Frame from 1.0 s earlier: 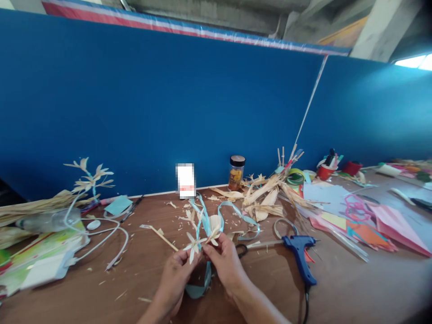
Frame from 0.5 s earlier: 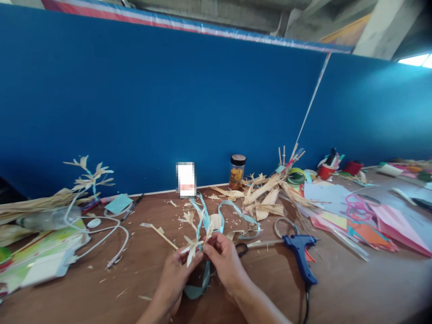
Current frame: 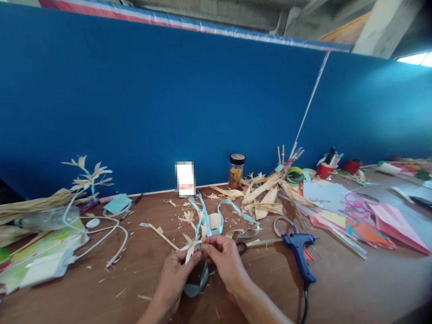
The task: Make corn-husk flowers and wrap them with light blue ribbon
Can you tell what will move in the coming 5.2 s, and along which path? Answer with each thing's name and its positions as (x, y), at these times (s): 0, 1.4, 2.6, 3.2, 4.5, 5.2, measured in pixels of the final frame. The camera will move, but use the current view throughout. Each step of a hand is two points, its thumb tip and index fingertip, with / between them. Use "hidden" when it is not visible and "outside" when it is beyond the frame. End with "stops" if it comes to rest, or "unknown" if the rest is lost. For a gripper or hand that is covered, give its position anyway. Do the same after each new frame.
corn-husk flower sprig on wire stem: (196, 236) (197, 237) (187, 234) (190, 232) (195, 237) (208, 235)
small corn-husk flower: (203, 237) (202, 238) (209, 229) (206, 230) (225, 251) (225, 251)
left hand: (202, 253)/(207, 250) (202, 252)/(205, 253) (198, 249)/(199, 245) (198, 247)/(199, 248) (200, 251)/(202, 253) (193, 250)/(192, 245)
right hand: (202, 246)/(203, 246) (204, 245)/(204, 247) (209, 239)/(209, 242) (206, 243)/(207, 243) (217, 259)/(214, 266) (212, 260)/(210, 268)

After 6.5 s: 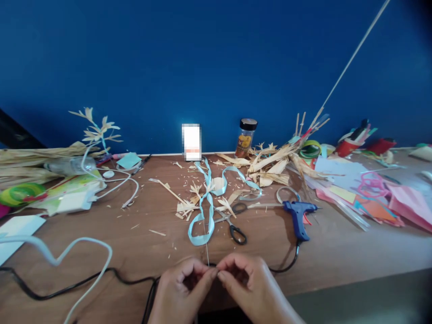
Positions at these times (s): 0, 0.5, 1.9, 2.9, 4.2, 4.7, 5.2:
left hand: (213, 272)/(210, 285) (215, 276)/(211, 288) (205, 261)/(206, 282) (200, 253)/(206, 246) (197, 221)/(197, 219) (202, 215)/(202, 211) (209, 217)/(208, 218)
right hand: (222, 274)/(217, 279) (222, 276)/(221, 285) (222, 259)/(217, 264) (251, 236)/(250, 242) (207, 253)/(211, 253) (216, 244)/(213, 247) (216, 254)/(215, 258)

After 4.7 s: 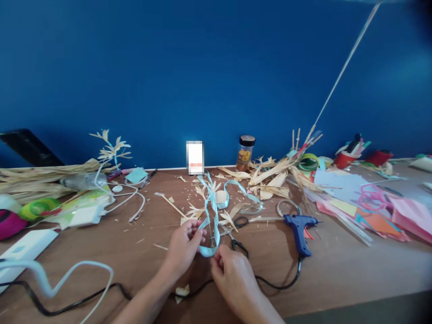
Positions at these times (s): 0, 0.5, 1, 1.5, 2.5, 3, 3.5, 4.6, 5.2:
small corn-husk flower: (227, 221) (227, 221) (227, 221) (227, 221) (224, 217) (216, 202) (214, 209) stops
light blue ribbon: (208, 251) (205, 252) (210, 251) (213, 246) (208, 245) (211, 245) stops
left hand: (205, 229)/(204, 225) (211, 231)/(211, 232) (211, 229)/(210, 236) (212, 225)/(211, 228) (208, 227)/(205, 233) (211, 231)/(208, 238) stops
right hand: (218, 259)/(215, 262) (219, 270)/(217, 274) (219, 266)/(218, 270) (220, 264)/(218, 266) (232, 220)/(232, 224) (212, 217)/(215, 217) (209, 223)/(213, 219) stops

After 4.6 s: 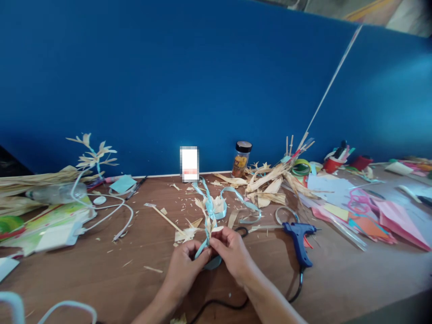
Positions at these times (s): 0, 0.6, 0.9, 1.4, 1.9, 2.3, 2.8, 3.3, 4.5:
light blue ribbon: (213, 264) (213, 262) (214, 262) (215, 262) (214, 262) (214, 262) (214, 262) (215, 262) (218, 238)
left hand: (211, 249)/(206, 259) (212, 249)/(208, 258) (211, 249)/(208, 256) (211, 249)/(209, 256) (212, 248)/(209, 256) (213, 249)/(209, 257) (212, 250)/(210, 257) (211, 248)/(208, 257) (208, 246)/(208, 248)
right hand: (210, 240)/(210, 238) (211, 239)/(211, 236) (211, 240)/(211, 236) (212, 239)/(212, 236) (212, 239)/(213, 236) (212, 240)/(214, 236) (212, 240)/(213, 237) (213, 239)/(214, 235) (210, 264)/(208, 265)

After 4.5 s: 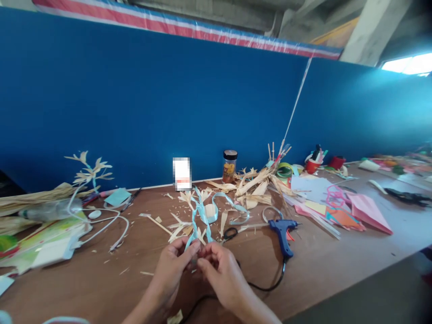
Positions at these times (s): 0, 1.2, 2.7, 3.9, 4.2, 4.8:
corn-husk flower sprig on wire stem: (193, 228) (191, 228) (172, 228) (177, 228) stops
small corn-husk flower: (201, 236) (214, 243) (214, 243) (207, 249) (209, 246) (222, 242)
light blue ribbon: (208, 237) (193, 262) (187, 258) (185, 261) (185, 261) (189, 260)
left hand: (199, 244)/(200, 247) (194, 241)/(191, 245) (180, 242)/(178, 249) (183, 242)/(180, 248) (184, 240)/(181, 249) (188, 242)/(185, 242)
right hand: (202, 259)/(200, 261) (201, 266)/(199, 271) (240, 234)/(242, 239) (223, 241)/(222, 240) (218, 244)/(217, 248) (264, 239)/(253, 232)

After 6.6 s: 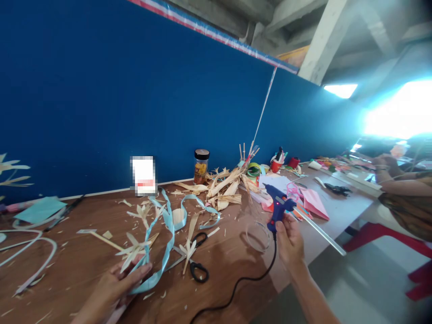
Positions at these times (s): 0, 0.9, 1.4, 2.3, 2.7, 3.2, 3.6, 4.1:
corn-husk flower sprig on wire stem: (146, 241) (141, 239) (130, 236) (139, 235) stops
light blue ribbon: (149, 283) (152, 277) (159, 270) (153, 266) stops
blue hot glue gun: (279, 205) (257, 210) (201, 221) (179, 247) (174, 247) (171, 249) stops
left hand: (155, 265)/(150, 255) (144, 259)/(147, 253) (138, 259)/(138, 253) (136, 256)/(135, 254) stops
right hand: (279, 222)/(281, 214) (257, 228)/(257, 219) (210, 240)/(208, 229) (189, 269)/(186, 253) (184, 268)/(180, 254) (180, 271)/(178, 256) stops

